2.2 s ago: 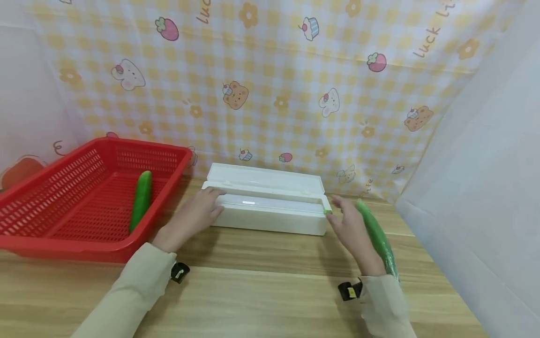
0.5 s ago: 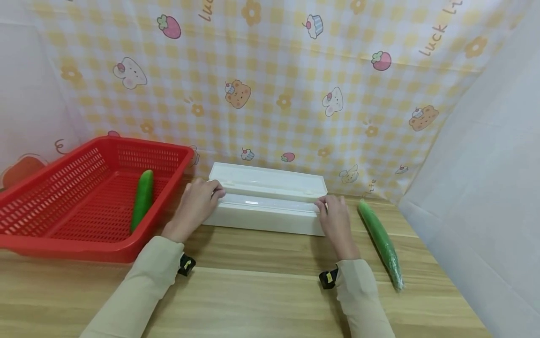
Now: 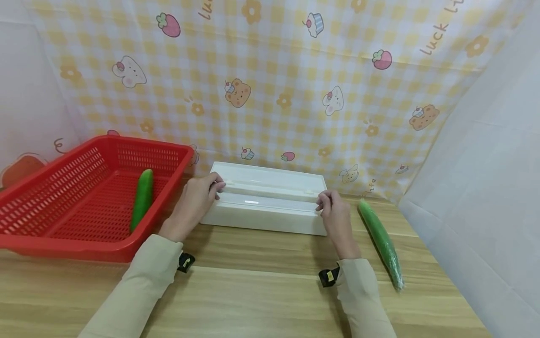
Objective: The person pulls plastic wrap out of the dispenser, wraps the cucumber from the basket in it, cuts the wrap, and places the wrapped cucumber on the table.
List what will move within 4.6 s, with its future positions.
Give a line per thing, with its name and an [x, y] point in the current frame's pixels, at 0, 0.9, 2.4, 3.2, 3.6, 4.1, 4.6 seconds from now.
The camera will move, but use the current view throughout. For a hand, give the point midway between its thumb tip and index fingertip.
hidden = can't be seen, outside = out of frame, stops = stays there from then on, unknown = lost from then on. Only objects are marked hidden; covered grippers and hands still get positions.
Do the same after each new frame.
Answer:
clear plastic wrap sheet: [267, 198] [269, 195] [271, 159] [273, 168] [271, 195] [267, 238] [262, 260]
left hand: [220, 187] [215, 176] [216, 111] [204, 122] [187, 174] [176, 265] [183, 312]
right hand: [318, 196] [324, 188] [341, 138] [353, 152] [361, 192] [349, 268] [330, 306]

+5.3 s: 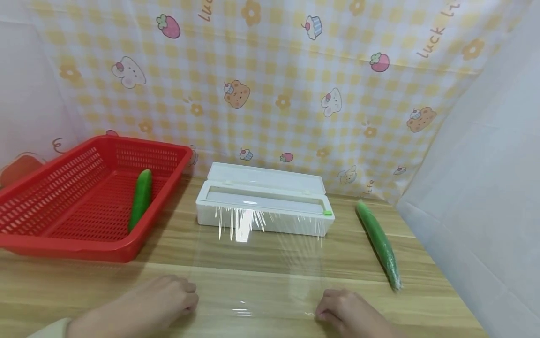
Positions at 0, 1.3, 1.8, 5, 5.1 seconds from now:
green cucumber: [141, 199] [141, 199] [141, 199] hidden [135, 166]
left hand: [188, 335] [185, 314] [176, 220] unknown
right hand: [315, 322] [299, 305] [211, 276] [128, 262] [127, 262]

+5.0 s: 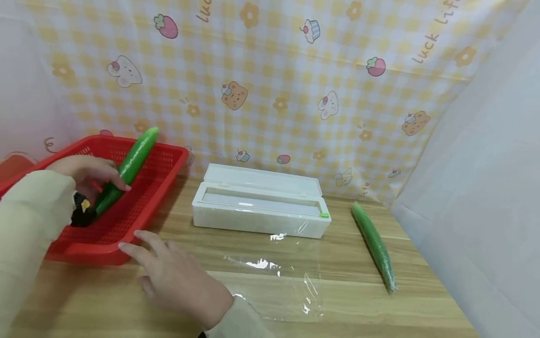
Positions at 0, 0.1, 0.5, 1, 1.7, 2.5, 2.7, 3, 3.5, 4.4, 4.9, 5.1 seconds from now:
green cucumber: hidden [131, 167] [168, 148] [230, 177] [267, 255] [260, 276] stops
right hand: [122, 265] [122, 265] [128, 262] [267, 199] [304, 260] [300, 285] [301, 288] [302, 288] [297, 293] [273, 315] [277, 297] [277, 294]

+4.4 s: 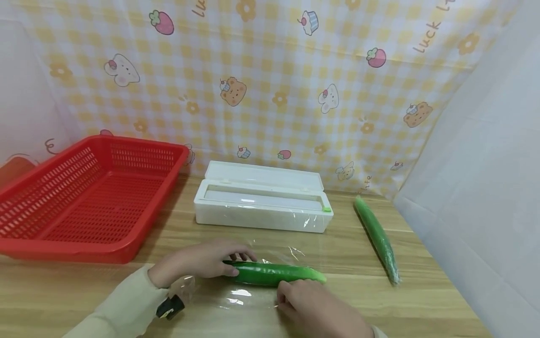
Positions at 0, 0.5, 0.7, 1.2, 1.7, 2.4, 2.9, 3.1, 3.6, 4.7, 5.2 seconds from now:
clear plastic wrap sheet: [259, 263] [262, 261] [262, 260] [264, 256] [264, 252] [264, 250] stops
left hand: [245, 269] [248, 291] [247, 281] [243, 277] [243, 271] [215, 268] [215, 251] [214, 250] [216, 251] [206, 249] [248, 268]
right hand: [277, 310] [281, 292] [281, 289] [285, 287] [300, 280] [307, 264] [311, 261] [311, 261] [309, 258] [301, 261] [302, 259]

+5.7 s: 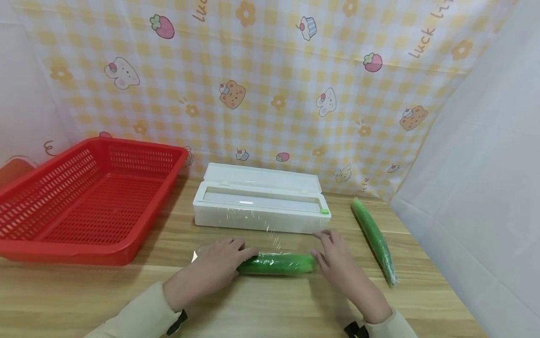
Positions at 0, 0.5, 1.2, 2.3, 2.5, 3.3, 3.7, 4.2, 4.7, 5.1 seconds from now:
green cucumber: [260, 264] [263, 263] [261, 258] [258, 249] [258, 247] [261, 240] [262, 238] [261, 238] [262, 238] [254, 237]
clear plastic wrap sheet: [261, 248] [264, 247] [263, 245] [259, 239] [260, 238] [261, 234] [262, 233] [263, 232] [263, 232] [255, 233]
left hand: [244, 262] [246, 264] [239, 262] [237, 252] [236, 251] [234, 243] [232, 237] [233, 236] [231, 237] [242, 229]
right hand: [307, 247] [285, 266] [283, 265] [285, 252] [285, 249] [288, 244] [287, 242] [289, 242] [305, 227] [313, 224]

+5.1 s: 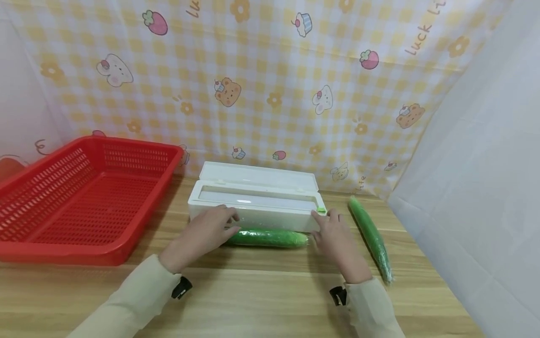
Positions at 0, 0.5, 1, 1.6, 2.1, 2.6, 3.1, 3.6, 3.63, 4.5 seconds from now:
left hand: [238, 228] [292, 213] [321, 222] [317, 219] [315, 219] [312, 218] [298, 215] [282, 213] [280, 213] [260, 212]
right hand: [310, 223] [316, 223] stops

